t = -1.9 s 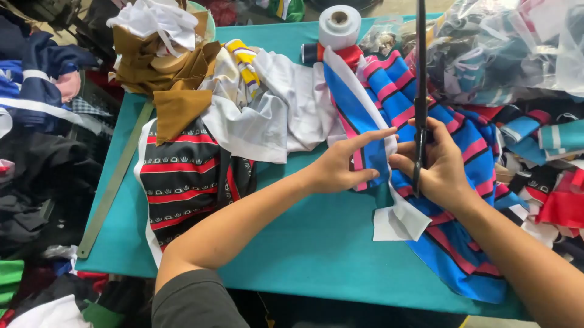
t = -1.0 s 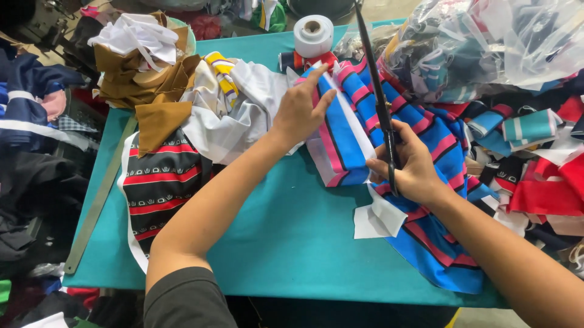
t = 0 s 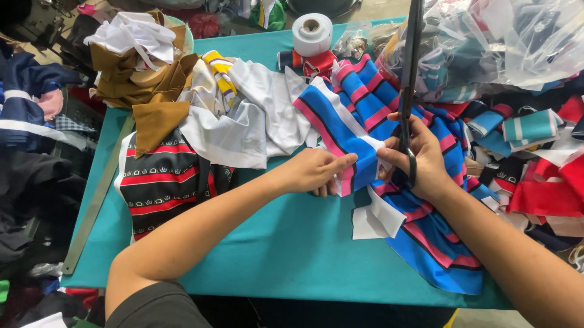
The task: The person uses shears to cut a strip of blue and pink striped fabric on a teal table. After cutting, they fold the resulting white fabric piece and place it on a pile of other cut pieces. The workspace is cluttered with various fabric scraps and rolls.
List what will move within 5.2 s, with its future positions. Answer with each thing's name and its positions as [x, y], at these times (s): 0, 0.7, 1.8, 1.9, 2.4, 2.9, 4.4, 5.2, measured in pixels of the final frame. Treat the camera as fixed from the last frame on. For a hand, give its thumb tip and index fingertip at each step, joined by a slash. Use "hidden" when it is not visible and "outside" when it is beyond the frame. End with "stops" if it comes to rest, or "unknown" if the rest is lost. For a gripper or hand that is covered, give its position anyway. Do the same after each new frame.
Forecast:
black tailor's shears: [407, 94] [416, 97] [418, 104] [410, 113] [377, 133] [367, 134] [372, 147] [378, 146]
blue and pink fabric strip with white edge: [341, 132] [347, 132] [341, 128] [342, 120] [318, 68] [318, 62] [340, 79] [349, 83]
left hand: [355, 157]/[342, 184] [372, 151]/[358, 98] [354, 110]/[370, 97] [354, 92]/[375, 84] [323, 31]/[316, 4] [325, 39]/[317, 5] [357, 89]/[348, 35] [370, 102]/[354, 35]
right hand: [378, 154]/[388, 117] [378, 151]/[400, 112] [377, 163]/[400, 120] [378, 178]/[389, 131] [391, 186]/[370, 141] [384, 186]/[364, 142] [366, 201]/[362, 165] [360, 197]/[363, 169]

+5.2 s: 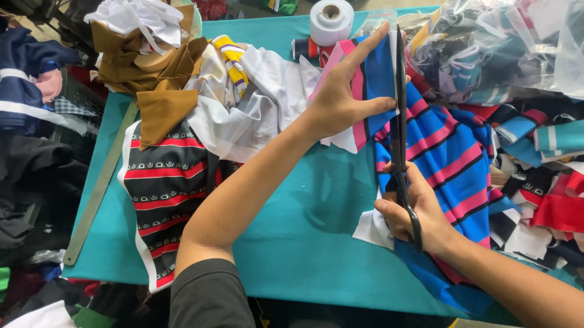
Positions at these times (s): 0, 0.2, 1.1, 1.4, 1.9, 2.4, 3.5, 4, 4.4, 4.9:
left hand: [396, 103]/[384, 27] [397, 94]/[385, 26] [386, 86]/[378, 22] [388, 97]/[382, 23] [383, 81]/[383, 26] [388, 90]/[381, 23] [391, 94]/[384, 27] [384, 79]/[381, 26] [389, 88]/[382, 25] [391, 93]/[384, 28]

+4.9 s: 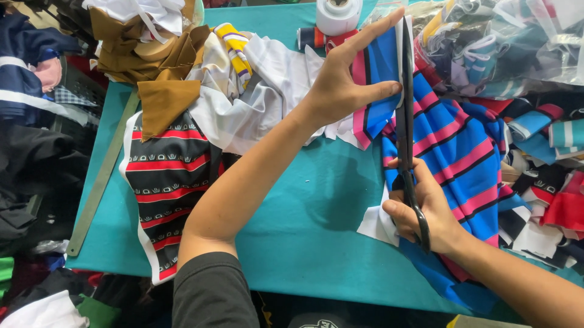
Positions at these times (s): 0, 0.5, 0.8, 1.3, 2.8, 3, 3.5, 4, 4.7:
blue and pink fabric strip with white edge: [378, 75] [369, 65] [372, 70] [379, 73] [378, 71] [377, 71] [373, 66] [381, 75] [383, 78]
left hand: [403, 85]/[398, 15] [388, 63]/[390, 7] [398, 78]/[393, 9] [405, 86]/[395, 12] [401, 81]/[395, 15] [400, 81]/[395, 16] [395, 73]/[390, 10] [403, 89]/[394, 14] [410, 101]/[397, 11]
right hand: [385, 205]/[386, 168] [384, 213]/[384, 153] [392, 213]/[389, 153] [387, 204]/[390, 155] [389, 207]/[391, 155] [387, 202]/[389, 153] [393, 220]/[394, 145] [404, 213]/[398, 145] [399, 205]/[403, 144]

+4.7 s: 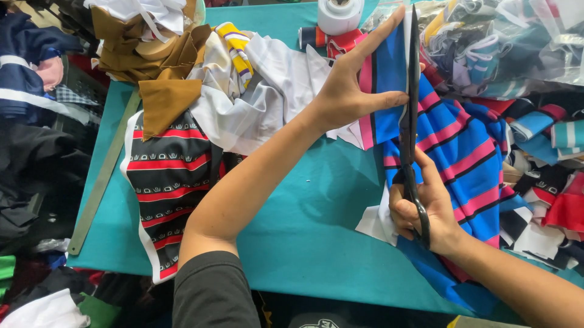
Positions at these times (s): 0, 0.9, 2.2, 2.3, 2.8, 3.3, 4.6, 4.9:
blue and pink fabric strip with white edge: [385, 78] [368, 61] [375, 90] [374, 92] [379, 76] [374, 73] stops
left hand: [411, 101]/[399, 11] [386, 67]/[375, 5] [392, 64]/[392, 16] [393, 71]/[390, 15] [397, 89]/[392, 19] [398, 81]/[389, 14] [396, 92]/[391, 15] [391, 90]/[386, 19]

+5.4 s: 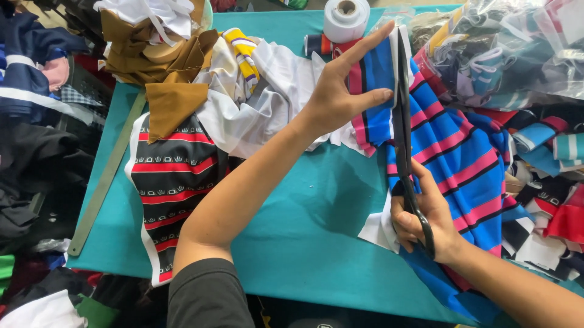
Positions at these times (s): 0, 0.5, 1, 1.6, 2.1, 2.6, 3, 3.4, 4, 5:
right hand: [400, 215]/[400, 157] [391, 214]/[399, 155] [399, 217]/[400, 157] [396, 216]/[398, 157] [394, 217]/[399, 156] [390, 213]/[398, 155] [397, 218]/[398, 158] [388, 213]/[398, 155] [393, 215]/[398, 158] [398, 220]/[398, 157]

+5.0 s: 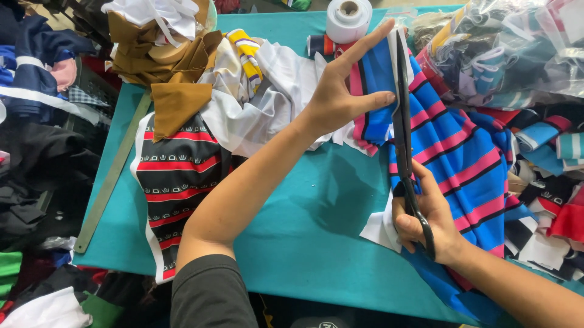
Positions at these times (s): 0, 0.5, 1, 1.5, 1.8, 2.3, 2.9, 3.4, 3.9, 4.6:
left hand: [396, 96]/[390, 27] [399, 101]/[392, 29] [386, 81]/[388, 29] [396, 90]/[391, 27] [393, 84]/[391, 28] [393, 87]/[390, 28] [400, 99]/[392, 31] [389, 84]/[389, 30] [388, 87]/[392, 27] [397, 98]/[392, 30]

